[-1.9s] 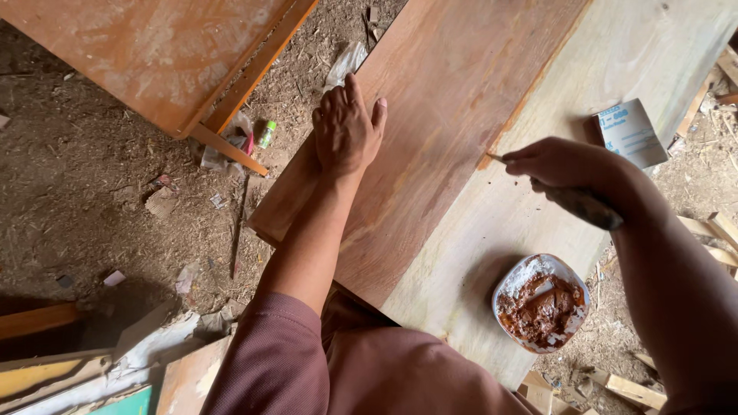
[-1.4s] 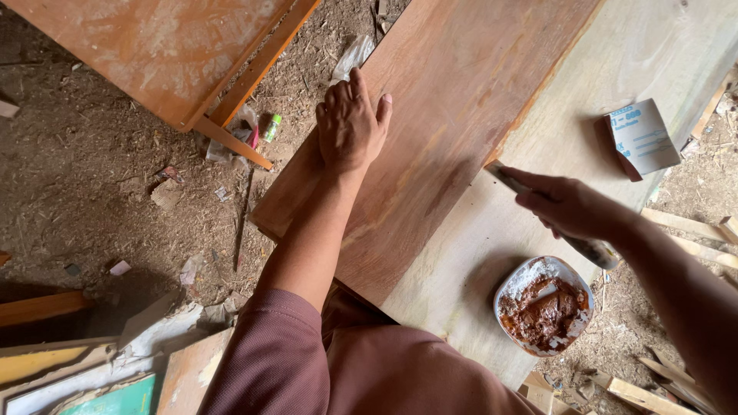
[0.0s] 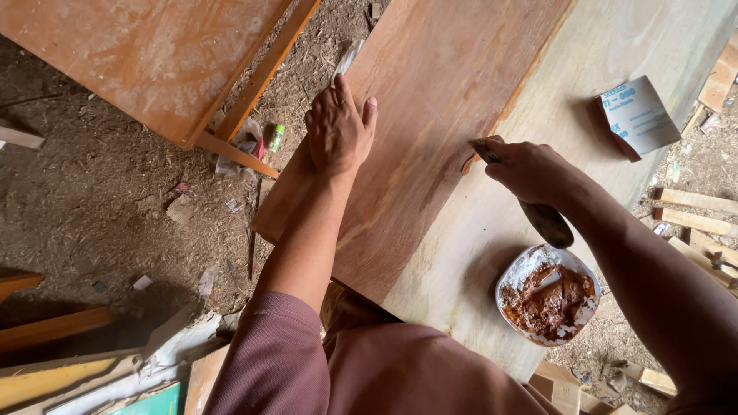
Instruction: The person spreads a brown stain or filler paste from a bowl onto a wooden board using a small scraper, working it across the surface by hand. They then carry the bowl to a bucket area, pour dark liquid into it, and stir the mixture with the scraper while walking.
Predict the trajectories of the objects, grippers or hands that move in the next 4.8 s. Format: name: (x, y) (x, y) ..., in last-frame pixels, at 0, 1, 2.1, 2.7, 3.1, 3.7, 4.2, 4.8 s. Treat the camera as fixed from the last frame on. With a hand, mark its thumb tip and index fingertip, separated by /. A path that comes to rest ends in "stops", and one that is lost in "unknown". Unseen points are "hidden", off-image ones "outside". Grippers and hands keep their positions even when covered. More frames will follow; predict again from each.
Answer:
metal scraper with dark handle: (521, 191) (501, 204) (521, 205) (478, 300) (509, 202) (498, 180) (513, 199) (419, 315)
left hand: (374, 94)/(334, 69) (375, 96)/(335, 71) (374, 92)/(334, 67) (374, 84)/(334, 58) (346, 105)/(306, 71) (340, 118)/(309, 102) (346, 116)/(316, 107) (338, 101)/(309, 68)
right hand: (490, 167)/(486, 148) (492, 215)/(476, 183) (488, 187)/(476, 161) (438, 268)/(426, 245) (495, 201)/(492, 168) (485, 190)/(478, 162) (470, 173)/(467, 158) (414, 278)/(392, 276)

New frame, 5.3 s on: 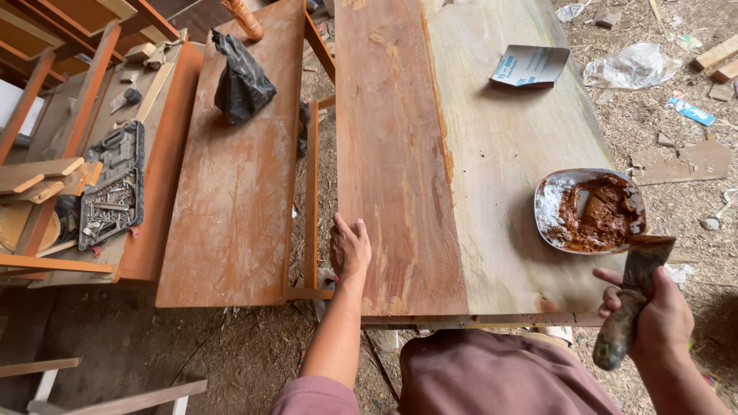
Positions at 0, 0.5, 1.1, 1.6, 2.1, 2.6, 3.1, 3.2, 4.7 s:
metal scraper with dark handle: (632, 297) (613, 261) (515, 219) (501, 205) (508, 199) (553, 242) (516, 214) (517, 215) (526, 251)
bowl of brown filler paste: (589, 212) (578, 192) (556, 143) stops
left hand: (359, 215)/(332, 210) (361, 219)/(334, 214) (367, 219)/(339, 214) (370, 221)/(344, 218) (374, 218)/(347, 217) stops
right hand: (661, 270)/(630, 262) (650, 232)/(617, 222) (511, 226)/(487, 204) (496, 215)/(477, 200) (497, 209)/(478, 194) (499, 245)/(497, 238) (516, 231)/(487, 213) (517, 231)/(488, 214) (523, 264)/(494, 245)

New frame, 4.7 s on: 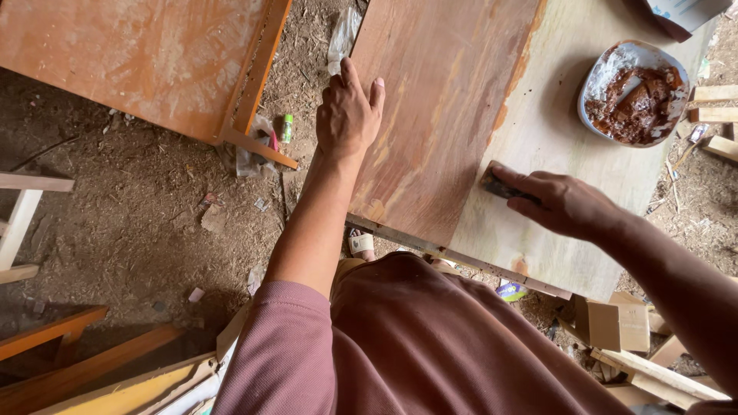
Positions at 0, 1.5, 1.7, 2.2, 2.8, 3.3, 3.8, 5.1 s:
metal scraper with dark handle: (521, 194) (494, 242) (494, 228) (511, 247) (489, 245) (494, 238) (493, 236) (486, 262)
right hand: (509, 205)/(492, 173) (480, 252)/(466, 221) (485, 242)/(464, 213) (473, 229)/(469, 207) (478, 258)/(458, 226) (471, 245)/(464, 213) (480, 249)/(461, 219) (467, 267)/(452, 239)

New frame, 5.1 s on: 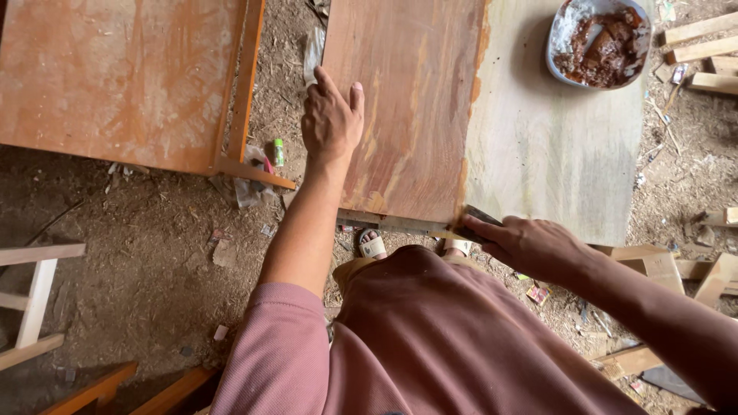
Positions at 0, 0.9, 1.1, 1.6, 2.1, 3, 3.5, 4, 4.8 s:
metal scraper with dark handle: (498, 235) (532, 300) (579, 330) (652, 348) (663, 333) (626, 266) (661, 203) (703, 192) (733, 56)
bowl of brown filler paste: (598, 41) (598, 41) (598, 41) (598, 41) (598, 41) (598, 41) (571, 40) (571, 41) (490, 2)
left hand: (357, 78)/(310, 61) (451, 70)/(443, 10) (489, 115)/(498, 61) (509, 242)/(545, 229) (629, 316)/(656, 286) (551, 250)/(561, 209) (486, 76)/(456, 71) (476, 77)/(473, 69) (433, 77)/(423, 65)
right hand: (480, 244)/(459, 221) (521, 283)/(510, 252) (570, 309)/(559, 276) (647, 318)/(635, 287) (663, 319)/(652, 287) (626, 253)/(614, 235) (670, 189)/(633, 197) (709, 174)/(679, 192) outside/(714, 52)

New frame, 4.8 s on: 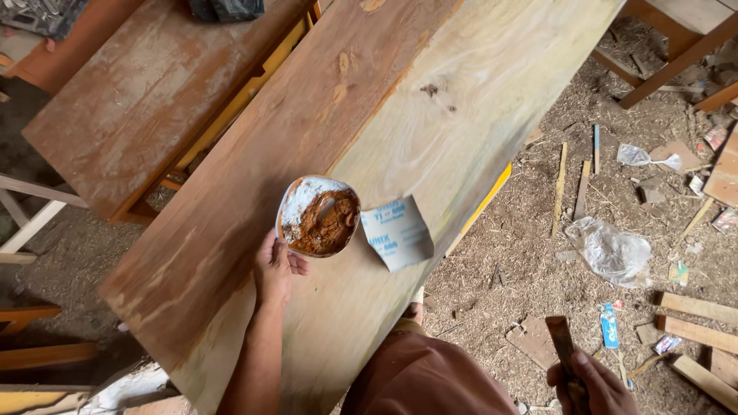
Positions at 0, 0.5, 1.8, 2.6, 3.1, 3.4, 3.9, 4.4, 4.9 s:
metal scraper with dark handle: (570, 369) (578, 297) (622, 250) (610, 244) (613, 247) (607, 226) (496, 214) (435, 204) (444, 208)
bowl of brown filler paste: (318, 216) (350, 191) (358, 179) (358, 179) (358, 179) (358, 179) (358, 179) (366, 195) (366, 193)
left hand: (283, 239)/(288, 225) (308, 212)/(304, 200) (470, 134)/(431, 108) (552, 175)/(531, 129) (521, 129)/(489, 94) (565, 221)/(554, 190) (400, 255)/(398, 245) (338, 236)/(317, 223) (338, 235)/(327, 213)
right hand: (583, 356)/(563, 352) (575, 271)/(558, 295) (614, 219)/(595, 250) (602, 212)/(581, 241) (610, 218)/(587, 242) (601, 198)/(579, 213) (474, 189)/(475, 222) (432, 226)/(407, 196) (439, 224)/(419, 196)

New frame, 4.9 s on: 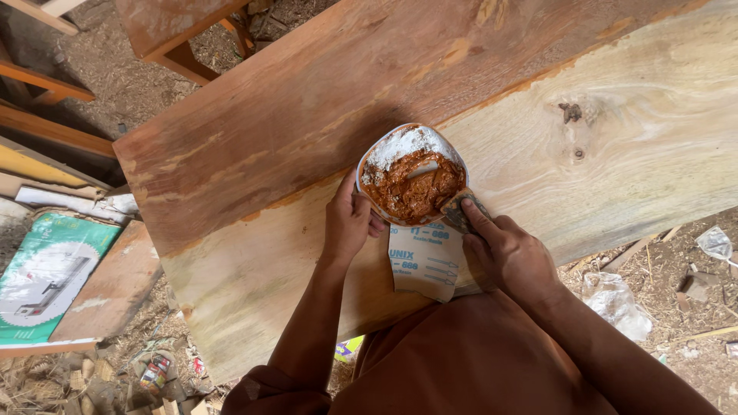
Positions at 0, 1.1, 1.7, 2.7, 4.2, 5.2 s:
metal scraper with dark handle: (482, 231) (501, 231) (479, 188) (605, 329) outside outside
bowl of brown filler paste: (412, 174) (409, 173) (406, 171) (615, 252) outside outside
left hand: (362, 193)/(363, 162) (360, 189)/(362, 161) (367, 189)/(365, 165) (518, 208)/(545, 185) outside outside
right hand: (467, 242)/(465, 202) (490, 231)/(506, 190) (456, 160)/(454, 170) (631, 318)/(593, 305) outside outside

